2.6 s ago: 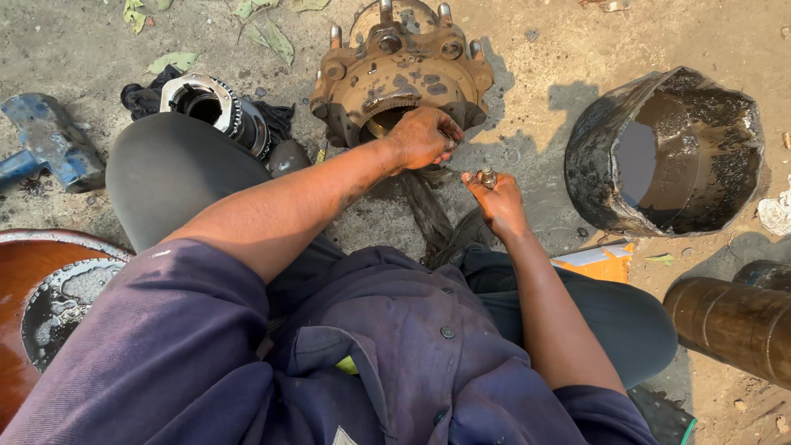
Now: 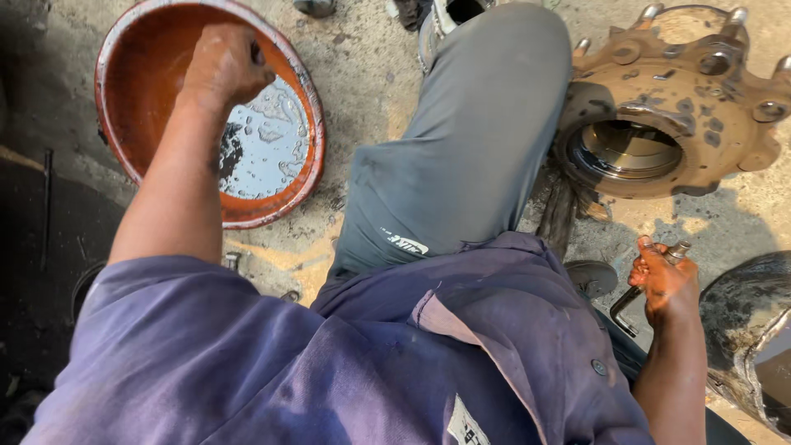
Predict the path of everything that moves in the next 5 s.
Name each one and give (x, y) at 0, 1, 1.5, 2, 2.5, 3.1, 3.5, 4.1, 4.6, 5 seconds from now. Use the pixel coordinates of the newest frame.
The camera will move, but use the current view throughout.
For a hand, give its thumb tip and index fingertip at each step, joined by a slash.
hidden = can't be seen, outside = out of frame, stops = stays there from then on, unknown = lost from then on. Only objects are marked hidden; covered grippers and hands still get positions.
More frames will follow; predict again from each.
L-shaped metal socket wrench: (645, 282) (653, 220) (650, 213) (650, 201) (657, 233) (648, 243) (625, 234) (625, 233) (623, 227) (623, 218)
left hand: (267, 68)/(258, 62) outside (628, 223)/(615, 203) (638, 206)/(612, 215) (657, 221)/(650, 236) (656, 220)/(657, 228) (643, 224)/(641, 231) (643, 214)/(639, 226) (647, 218)/(637, 233) (643, 206)/(637, 218)
right hand: (643, 242)/(649, 251) (638, 236)/(636, 233) (635, 224)/(627, 223) (635, 233)/(656, 224) (644, 274)/(659, 271) (629, 252)/(640, 264) (610, 256)/(614, 256) (587, 267)/(594, 252) (578, 259)/(588, 240) (630, 265)/(634, 247)

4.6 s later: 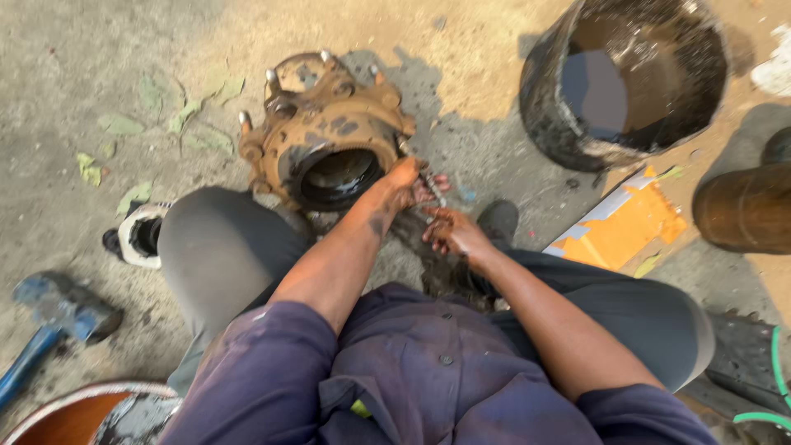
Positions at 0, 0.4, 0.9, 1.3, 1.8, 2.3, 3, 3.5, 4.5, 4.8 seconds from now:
L-shaped metal socket wrench: (428, 180) (420, 177) (442, 181) (435, 180) (433, 177) (438, 172) (439, 180) (438, 177) (442, 187) (445, 177)
left hand: (430, 159)/(442, 170) (424, 153)/(433, 161) (427, 150)/(436, 159) (432, 152)/(440, 156) (434, 152)/(439, 156) (433, 146)/(440, 149) (434, 154)/(438, 158) stops
right hand: (433, 231)/(427, 211) (452, 200)/(446, 183) (451, 209)/(445, 210) (441, 223)/(439, 212) (449, 233)/(441, 194) (454, 222)/(461, 198) (435, 239)/(427, 219) (485, 184)/(443, 205) (456, 212)/(466, 196) (467, 197)/(443, 211)

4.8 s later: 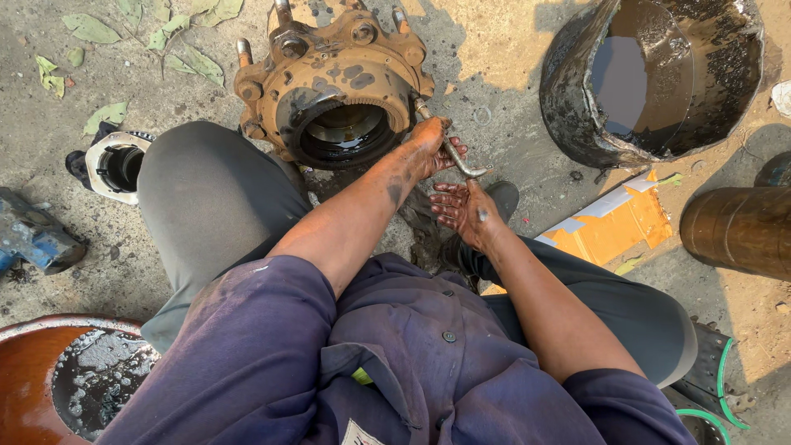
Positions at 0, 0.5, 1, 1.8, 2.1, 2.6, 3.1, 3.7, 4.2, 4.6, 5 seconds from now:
L-shaped metal socket wrench: (450, 150) (447, 158) (458, 164) (449, 183) (448, 186) (440, 179) (486, 180) (433, 184) (409, 176) (399, 178) (397, 177)
left hand: (444, 120)/(451, 129) (442, 137)/(447, 141) (458, 184)/(469, 186) (414, 163)/(419, 164) (410, 168)/(411, 168) (390, 152)/(384, 154) unknown
right hand: (470, 175)/(442, 186) (492, 172)/(494, 162) (458, 179)/(466, 172) (453, 198)/(459, 196) (451, 200)/(455, 198) (444, 194)/(448, 190) (483, 186)/(482, 181) (433, 184)/(430, 183) (407, 190)/(402, 183) (398, 173)/(397, 181) (398, 166)/(386, 175)

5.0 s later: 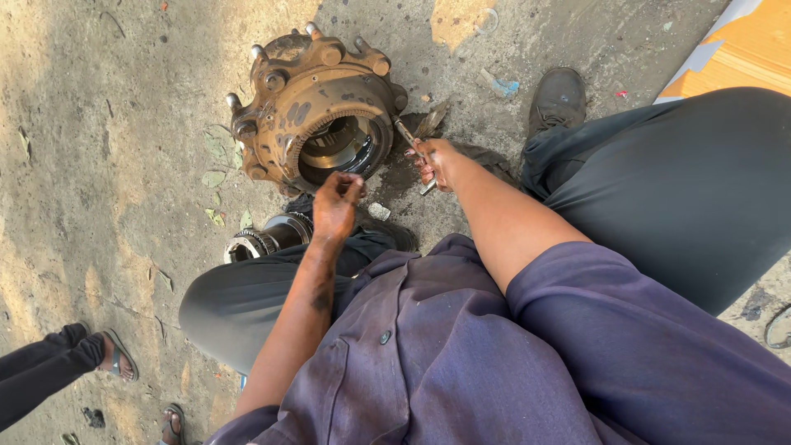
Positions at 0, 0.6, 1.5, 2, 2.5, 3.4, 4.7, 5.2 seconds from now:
L-shaped metal socket wrench: (415, 146) (414, 149) (425, 150) (440, 146) (424, 140) (443, 143) (445, 141) (434, 149)
left hand: (360, 181)/(360, 183) (423, 193)/(423, 198) (434, 156)/(444, 174) (458, 146)/(456, 161) (439, 141)/(447, 150) (429, 125)/(439, 121) (431, 121)/(440, 124) (424, 127)/(436, 131)
right hand: (410, 136)/(404, 151) (411, 147)/(410, 157) (423, 142)/(419, 148) (459, 162)/(457, 178) (447, 182)/(436, 148) (475, 130)/(464, 165) (476, 134)/(482, 121) (440, 177)/(447, 170)

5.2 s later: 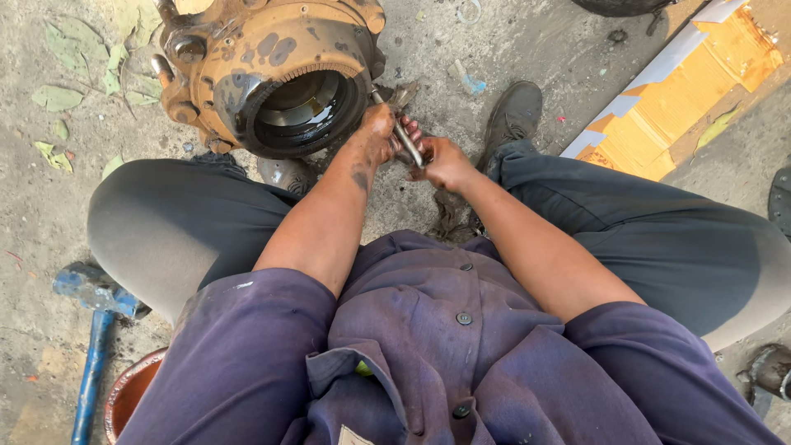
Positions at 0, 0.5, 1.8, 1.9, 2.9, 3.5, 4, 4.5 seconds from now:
L-shaped metal socket wrench: (402, 135) (397, 132) (401, 127) (402, 128) (394, 136) (390, 143) (387, 144) (379, 155)
left hand: (390, 107)/(404, 115) (386, 107)/(400, 114) (381, 101)/(395, 105) (383, 103)/(397, 107) (377, 107)/(392, 116) (397, 148)/(388, 149) (390, 158)/(381, 151) (384, 167)/(374, 155)
right hand: (409, 167)/(414, 161) (403, 155)/(420, 146) (409, 164)/(410, 153) (416, 164)/(417, 148) (426, 166)/(421, 151) (421, 107)/(412, 109) (420, 115)/(417, 114) (421, 117)/(425, 114)

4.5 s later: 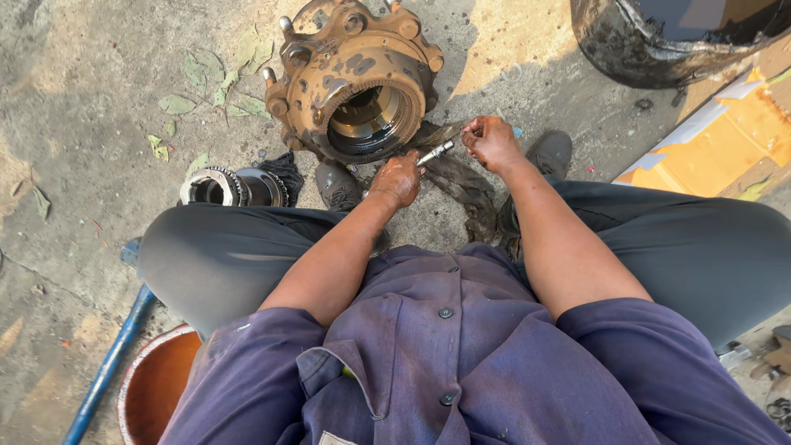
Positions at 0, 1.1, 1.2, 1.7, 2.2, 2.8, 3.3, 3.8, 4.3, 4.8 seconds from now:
L-shaped metal socket wrench: (419, 162) (429, 157) (431, 156) (432, 157) (429, 160) (425, 151) (427, 153) (430, 153) (433, 153) (438, 154)
left hand: (422, 172)/(415, 163) (428, 167)/(423, 157) (431, 164)/(426, 158) (438, 163)/(426, 150) (423, 166)/(424, 155) (421, 159)/(418, 142) (424, 157)/(421, 140) (427, 158)/(426, 136) (432, 158)/(429, 141) (437, 161)/(431, 152)
right hand: (460, 137)/(464, 136) (467, 144)/(470, 138) (472, 139)/(473, 133) (468, 142)/(465, 133) (460, 141)/(457, 136) (452, 144)/(456, 136) (457, 148)/(460, 143) (462, 151)/(466, 144) (466, 152)/(474, 147) (479, 135)/(479, 133)

